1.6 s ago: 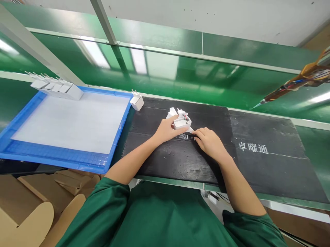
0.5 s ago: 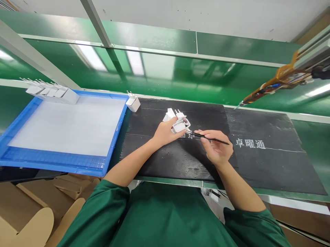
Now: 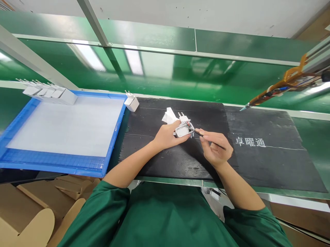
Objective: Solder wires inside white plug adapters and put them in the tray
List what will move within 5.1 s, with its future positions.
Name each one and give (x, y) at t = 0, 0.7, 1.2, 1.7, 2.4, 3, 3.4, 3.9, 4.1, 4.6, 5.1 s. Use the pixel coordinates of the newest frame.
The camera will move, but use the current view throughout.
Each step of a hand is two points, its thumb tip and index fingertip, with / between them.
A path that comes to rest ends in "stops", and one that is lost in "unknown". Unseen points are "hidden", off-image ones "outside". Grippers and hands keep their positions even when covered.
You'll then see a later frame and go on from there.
black tweezers: (208, 139) (206, 141) (204, 143) (201, 145) (204, 141) (208, 141) (204, 142) (203, 142) (203, 142) (208, 141) (209, 142)
left hand: (189, 135)/(182, 130) (189, 136)/(183, 131) (189, 138)/(183, 132) (188, 138)/(182, 133) (189, 137)/(188, 126) (188, 136)/(187, 126) (188, 137)/(188, 125) (187, 136)/(187, 126) (186, 136)/(187, 125) (189, 137)/(184, 130) (189, 137)/(185, 129)
right hand: (200, 139)/(203, 137) (198, 140)/(201, 141) (197, 142)/(200, 143) (195, 144)/(197, 145) (196, 142)/(201, 140) (200, 142)/(205, 141) (197, 144)/(200, 142) (196, 142)/(198, 142) (196, 142)/(198, 142) (200, 141)/(203, 141) (200, 142)/(203, 142)

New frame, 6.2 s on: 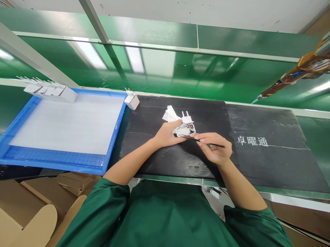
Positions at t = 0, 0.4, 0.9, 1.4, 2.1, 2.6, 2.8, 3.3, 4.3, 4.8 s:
black tweezers: (204, 141) (203, 140) (206, 140) (208, 137) (210, 134) (210, 135) (208, 136) (210, 135) (208, 132) (204, 128)
left hand: (188, 137)/(181, 132) (189, 136)/(182, 132) (189, 137)/(183, 131) (190, 136)/(184, 130) (190, 137)/(185, 130) (186, 134)/(187, 126) (185, 134)/(187, 126) (186, 134)/(186, 127) (191, 137)/(184, 131) (186, 127)/(184, 122)
right hand: (197, 142)/(199, 142) (197, 141)/(197, 141) (198, 141)/(200, 140) (199, 139)/(203, 136) (202, 136)/(207, 134) (201, 136)/(205, 134) (200, 137)/(203, 136) (202, 137)/(206, 135) (203, 134)/(209, 132) (202, 124)/(202, 117)

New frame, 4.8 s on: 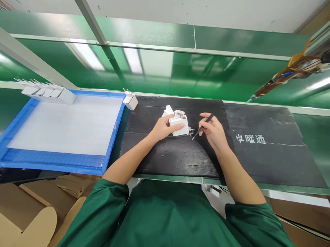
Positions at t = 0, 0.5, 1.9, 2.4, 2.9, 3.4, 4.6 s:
white plug adapter: (179, 124) (152, 105) (147, 111) (151, 110) (151, 109) (137, 102) (99, 97)
white plug adapter: (130, 102) (130, 102) (130, 102) (130, 102) (130, 102) hidden (91, 94)
black tweezers: (203, 127) (195, 126) (193, 130) stops
left hand: (184, 126)/(183, 121) (156, 108)/(153, 102) (151, 111)/(149, 107) (154, 112)/(149, 104) (155, 110)/(148, 103) (142, 104)/(124, 88) (107, 96)/(80, 79)
right hand: (200, 123)/(200, 116) (191, 128)/(188, 120) (189, 129)/(185, 122) (188, 129)/(183, 122) stops

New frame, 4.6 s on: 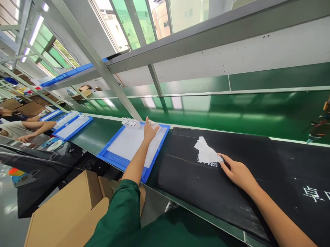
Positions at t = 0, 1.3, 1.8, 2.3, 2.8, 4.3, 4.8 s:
white plug adapter: (155, 126) (144, 126) stops
white plug adapter: (151, 124) (140, 124) stops
black tweezers: (227, 165) (228, 165) (228, 164) (227, 164) (227, 175) hidden hidden
left hand: (159, 126)/(148, 116) (145, 129)/(135, 123) (144, 129)/(144, 131) (144, 129)/(143, 130) (149, 123)/(147, 126) (212, 166)/(214, 167) (213, 167)/(213, 168)

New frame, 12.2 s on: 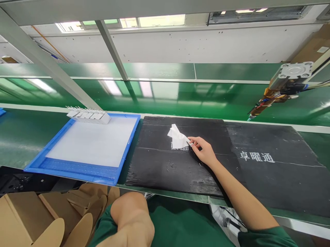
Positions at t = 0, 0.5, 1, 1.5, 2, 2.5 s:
right hand: (193, 145)/(188, 140) (193, 145)/(187, 139) (195, 146)/(188, 139) (190, 150)/(183, 142) (188, 149)/(181, 144) (189, 150)/(181, 144)

